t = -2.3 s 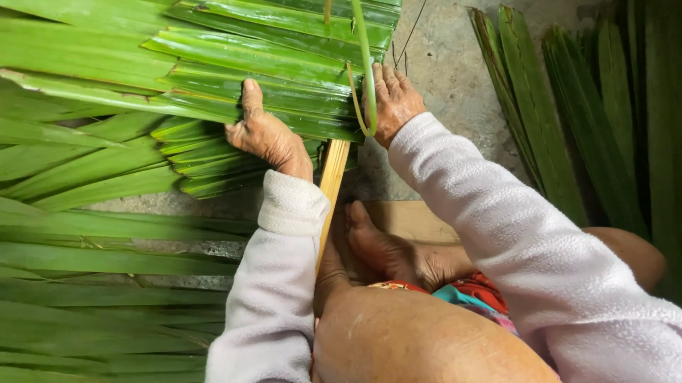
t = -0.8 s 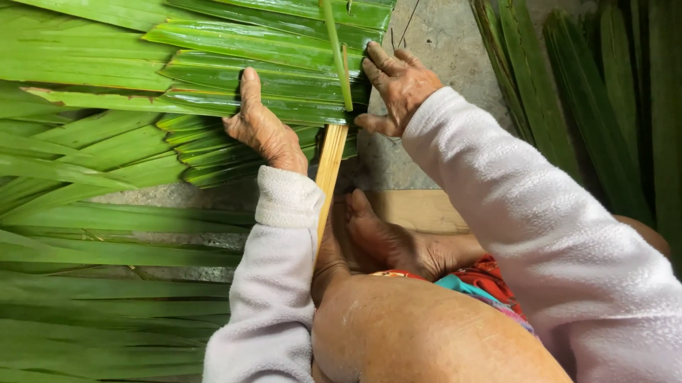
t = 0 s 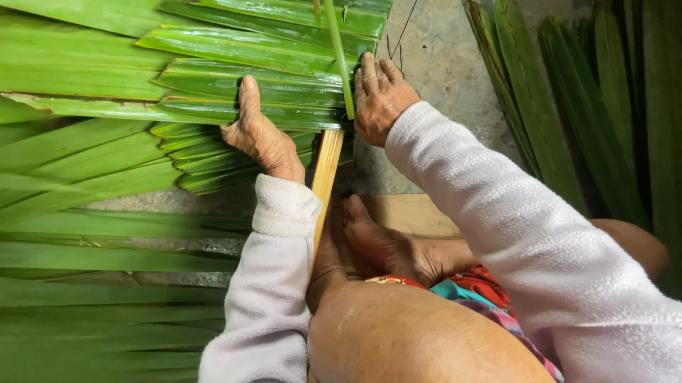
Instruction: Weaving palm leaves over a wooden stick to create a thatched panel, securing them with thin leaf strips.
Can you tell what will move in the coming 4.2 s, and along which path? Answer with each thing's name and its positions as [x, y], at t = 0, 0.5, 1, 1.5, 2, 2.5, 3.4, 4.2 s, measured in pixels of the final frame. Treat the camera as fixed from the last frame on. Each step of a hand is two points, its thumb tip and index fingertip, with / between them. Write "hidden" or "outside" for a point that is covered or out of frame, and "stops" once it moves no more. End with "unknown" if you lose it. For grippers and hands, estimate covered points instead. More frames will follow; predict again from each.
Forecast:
thatched palm leaf panel on a wooden stick: [261, 64] [278, 63] [291, 66] [296, 66] [293, 68] [284, 72] [286, 66] [289, 64]
left hand: [250, 83]/[239, 86] [261, 75]/[249, 92] [275, 93]/[258, 105] [269, 86]/[255, 107] [268, 84]/[254, 99] [251, 86]/[249, 96] [313, 97]/[318, 100] [325, 98]/[328, 101]
right hand: [359, 109]/[359, 69] [363, 113]/[374, 75] [354, 79]/[378, 78] [359, 82]/[380, 81] [339, 86]/[378, 75] [343, 80]/[356, 73] [346, 74]/[358, 66] [348, 80]/[364, 68]

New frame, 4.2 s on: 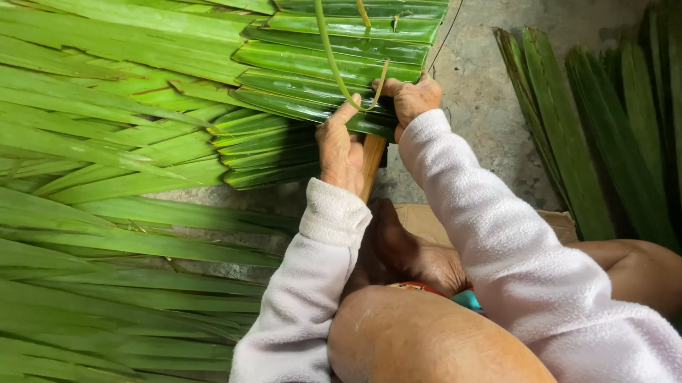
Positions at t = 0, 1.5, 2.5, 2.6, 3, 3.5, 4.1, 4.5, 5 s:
thatched palm leaf panel on a wooden stick: [325, 66] [324, 50] [311, 60] [308, 58] [307, 61] [302, 61] [298, 67] stops
thin leaf binding strip: [328, 53] [328, 53] [432, 26] [452, 20] [489, 36] [476, 67] [442, 64] [407, 67] [365, 94]
left hand: [357, 100]/[359, 103] [361, 103]/[358, 103] [357, 105]/[356, 106] [352, 102]/[347, 106] [355, 103]/[351, 100] [353, 102]/[356, 99] [349, 100]/[353, 99] [347, 99]/[356, 99] [340, 98]/[351, 95]
right hand: [380, 84]/[396, 74] [410, 70]/[444, 34] [412, 13]/[418, 1] [425, 28]/[433, 23] [394, 63]/[398, 56] [385, 73]/[389, 64] [375, 71]/[378, 66] [379, 73]/[372, 68] [373, 76]/[370, 78]

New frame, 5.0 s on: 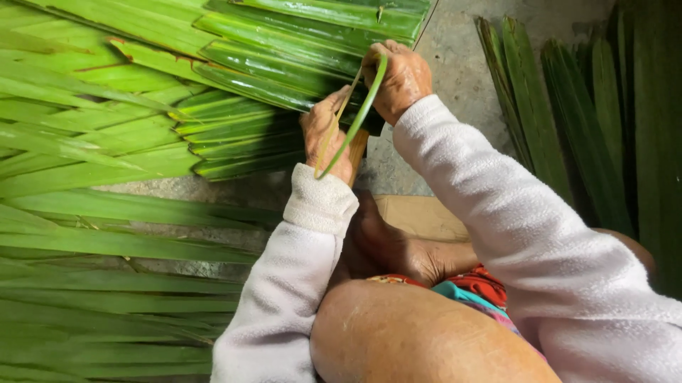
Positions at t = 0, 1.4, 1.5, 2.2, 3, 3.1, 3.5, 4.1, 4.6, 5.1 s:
thatched palm leaf panel on a wooden stick: [293, 53] [332, 28] [332, 28] [324, 31] [324, 39] [321, 39] [324, 41] [318, 39] [322, 40] [325, 41]
thin leaf binding strip: [373, 90] [289, 64] [281, 54] [325, 23] [312, 26] [308, 24] [321, 26] [315, 29] [344, 32] [369, 54]
left hand: [339, 91]/[350, 88] [382, 75]/[360, 75] [381, 76]/[359, 76] [375, 82]/[356, 78] [374, 81]/[351, 80] [371, 82]/[348, 82] [368, 81]/[340, 84] [364, 87]/[332, 88] [365, 85]/[328, 93] [358, 94]/[341, 100]
right hand: [373, 68]/[371, 71] [388, 105]/[391, 89] [386, 109]/[388, 97] [408, 166]/[404, 152] [382, 109]/[386, 108] [378, 110]/[383, 109] [364, 112]/[368, 111] [383, 118]/[382, 108] [400, 102]/[402, 92] [362, 99]/[367, 105]

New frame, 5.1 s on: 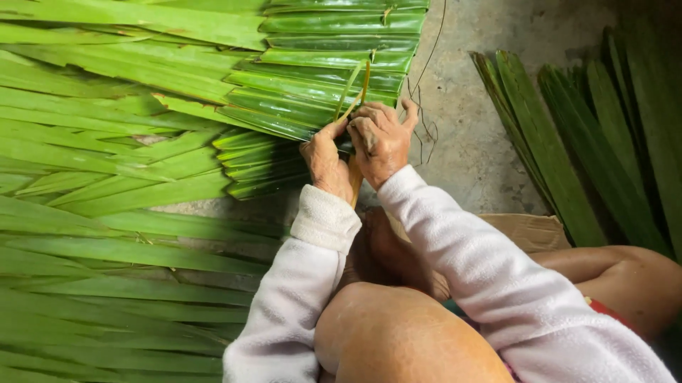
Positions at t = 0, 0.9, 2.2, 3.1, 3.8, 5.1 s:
thin leaf binding strip: [350, 85] [359, 98] [341, 118] [320, 42] [334, 61] [345, 84]
left hand: [346, 120]/[332, 125] [309, 124]/[274, 123] [339, 118]/[340, 93] [339, 123]/[340, 96] [343, 120]/[348, 91] [342, 119]/[345, 91]
right hand: [346, 123]/[351, 128] [344, 131]/[347, 125] [334, 153]/[347, 168] [319, 165]/[318, 154] [342, 153]/[340, 152] [338, 144]/[334, 155]

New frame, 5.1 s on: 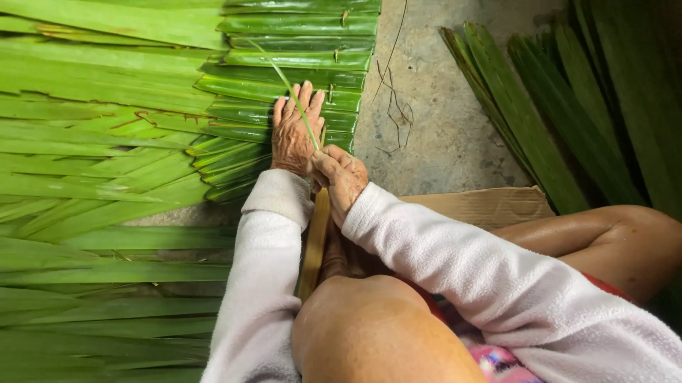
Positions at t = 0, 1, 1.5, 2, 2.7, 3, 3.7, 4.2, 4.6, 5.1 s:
thin leaf binding strip: [295, 98] [404, 98] [342, 148] [296, 173] [284, 92] stops
small bunch of long palm leaves: hidden hidden hidden hidden [552, 88] [552, 88] [539, 87] [479, 106] [441, 132] [440, 134]
left hand: [321, 117]/[321, 88] [334, 147]/[331, 131] [312, 181]/[299, 161] [294, 182]/[283, 166] [292, 204]/[292, 190] [324, 215]/[328, 202] [353, 210]/[360, 194] [427, 161]/[408, 127] [438, 140]/[419, 101] [434, 138]/[428, 132]
right hand: [313, 150]/[310, 161] outside/[422, 0] [331, 111]/[318, 105] [302, 128]/[295, 129] [464, 113]/[477, 79] [538, 138]/[561, 108] [554, 134]/[554, 91] [517, 158]/[497, 103] [480, 180]/[470, 132] [495, 143]/[499, 113]

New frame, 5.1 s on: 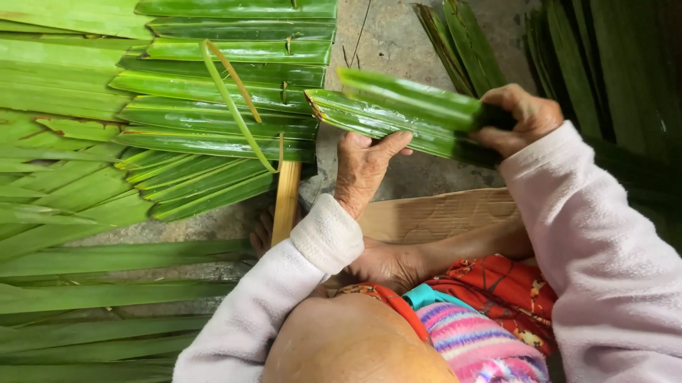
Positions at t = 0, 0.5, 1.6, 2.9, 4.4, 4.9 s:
small bunch of long palm leaves: [416, 133] [427, 138] [431, 141] [417, 142] [399, 142] [355, 179]
single long palm leaf: [437, 104] [484, 100] [444, 98] [506, 89] stops
left hand: [410, 136]/[404, 129] [401, 134]/[393, 101] [394, 137]/[385, 117] [392, 144]/[388, 138] [341, 145]/[321, 128] [275, 190]/[229, 167]
right hand: [474, 137]/[477, 106] [512, 121]/[506, 89] [482, 159]/[488, 110] [481, 149]/[472, 130] [448, 148]/[436, 122] [425, 175]/[424, 157]

